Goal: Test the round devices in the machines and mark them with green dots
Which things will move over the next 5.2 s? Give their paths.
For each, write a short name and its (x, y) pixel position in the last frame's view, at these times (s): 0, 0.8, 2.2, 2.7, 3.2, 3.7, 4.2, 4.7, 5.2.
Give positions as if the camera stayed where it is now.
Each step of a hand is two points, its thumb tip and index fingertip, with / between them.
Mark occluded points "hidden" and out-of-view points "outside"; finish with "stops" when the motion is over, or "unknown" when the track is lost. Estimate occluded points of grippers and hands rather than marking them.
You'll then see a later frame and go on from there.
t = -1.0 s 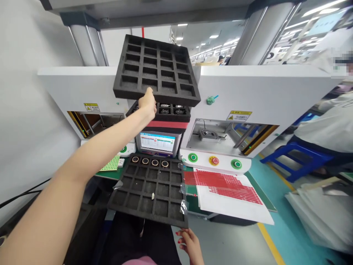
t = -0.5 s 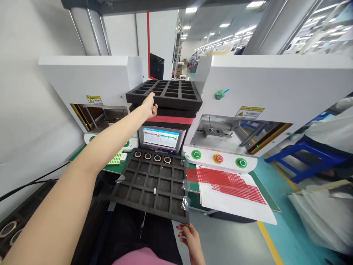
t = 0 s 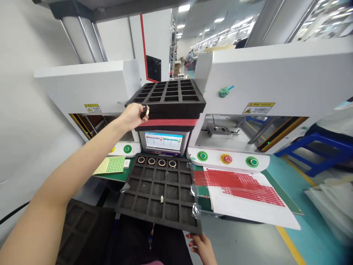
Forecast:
rose-gold round smartwatch: (145, 112) hidden (141, 105) stops
clear protective film: (125, 188) (125, 188) (125, 188) (125, 188) (127, 189) (127, 188) (126, 175) (144, 134) (139, 98)
left hand: (147, 105)/(146, 106) (140, 100)/(142, 101) (125, 195)/(129, 192) (121, 189)/(125, 187) (122, 187)/(123, 187) (123, 190)/(123, 191) (123, 173)/(121, 176) (141, 134)/(138, 136) (135, 96)/(134, 97)
right hand: (190, 232)/(190, 234) (177, 231)/(181, 232) (197, 193)/(198, 197) (199, 198)/(201, 205) (184, 195)/(186, 200) (186, 198)/(189, 200) (190, 202)/(195, 202) (173, 148)/(178, 143) (150, 95)/(152, 92)

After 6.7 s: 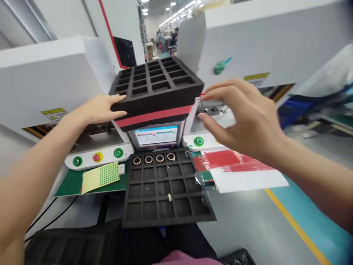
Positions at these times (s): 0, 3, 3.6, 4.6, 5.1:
left hand: (125, 112)/(126, 97) (117, 103)/(120, 90) (168, 186)/(171, 177) outside/(93, 263) outside

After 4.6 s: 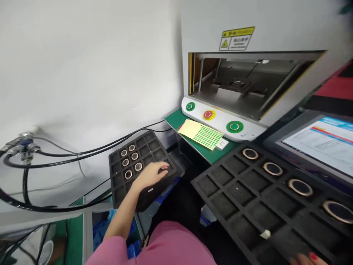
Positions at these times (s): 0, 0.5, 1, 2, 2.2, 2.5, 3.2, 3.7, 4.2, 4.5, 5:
rose-gold round smartwatch: (132, 148) (133, 146) (157, 148) (274, 224) (232, 192) (210, 177) (221, 180) (284, 210) hidden hidden hidden
clear protective film: hidden hidden hidden (268, 239) (244, 172) (224, 155) (227, 157) stops
left hand: (166, 171)/(169, 167) (138, 144)/(135, 143) (160, 145)/(161, 147) (241, 204)/(251, 215) (218, 185)/(225, 192) (201, 174)/(209, 180) (208, 176)/(220, 180) (250, 205)/(255, 194) (309, 251)/(335, 248) outside/(309, 247) outside

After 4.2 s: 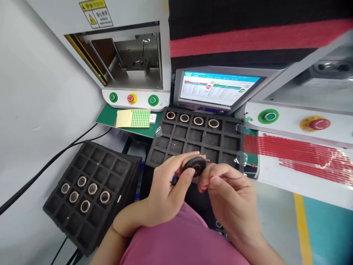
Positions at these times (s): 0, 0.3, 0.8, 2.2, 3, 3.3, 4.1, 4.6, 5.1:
rose-gold round smartwatch: (194, 166) (195, 170) (205, 175) (214, 183) (214, 187) (213, 187) (197, 168) (203, 172) (218, 187)
left hand: (193, 169)/(201, 156) (202, 173)/(194, 166) (210, 180)/(214, 167) (210, 206)/(217, 165) (212, 210)/(215, 167) (213, 211)/(215, 168) (185, 159)/(210, 159) (204, 173)/(215, 172) (216, 192)/(224, 186)
right hand: (210, 175)/(210, 182) (222, 179)/(222, 186) (220, 195)/(224, 202) (223, 200)/(226, 211) (221, 204)/(226, 214) (218, 202)/(224, 210) (248, 182)/(241, 178) (211, 170)/(202, 160) (214, 180)/(219, 185)

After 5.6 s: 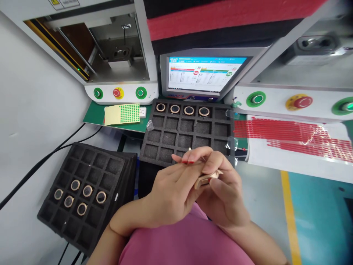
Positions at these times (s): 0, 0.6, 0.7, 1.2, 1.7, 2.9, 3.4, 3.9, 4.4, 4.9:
rose-gold round smartwatch: (206, 180) (199, 172) (200, 174) (196, 168) (188, 140) (177, 132) stops
rose-gold round smartwatch: (76, 185) (76, 185) (76, 185) (76, 185) (76, 185) (56, 200) hidden (200, 181) (171, 172) (82, 149)
left hand: (205, 186)/(215, 173) (199, 177)/(211, 166) (199, 179)/(212, 168) (194, 174)/(204, 168) (189, 142)/(190, 139) (78, 191)/(72, 191) (125, 159)/(142, 154) (196, 179)/(197, 181) (176, 157)/(188, 174) (135, 147)/(143, 151)
right hand: (208, 175)/(209, 178) (204, 171)/(198, 168) (205, 173)/(199, 170) (198, 169)/(195, 166) (214, 144)/(213, 141) (194, 155)/(204, 154) (183, 163)/(191, 158) (191, 170)/(189, 167) (183, 179)/(178, 183) (153, 139)/(154, 141)

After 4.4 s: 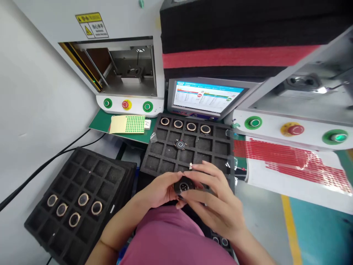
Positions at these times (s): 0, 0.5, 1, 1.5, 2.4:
rose-gold round smartwatch: (184, 186) (138, 166) (133, 156) (132, 156) (180, 183)
clear protective film: hidden (157, 155) (143, 152) (147, 152) (147, 152)
left hand: (182, 172)/(192, 189) (140, 158)/(146, 161) (144, 154)/(141, 155) (142, 153)/(141, 155) (181, 184)/(193, 178)
right hand: (188, 194)/(183, 198) (157, 150)/(158, 152) (145, 151)/(146, 151) (151, 145)/(154, 144) (200, 175)/(216, 179)

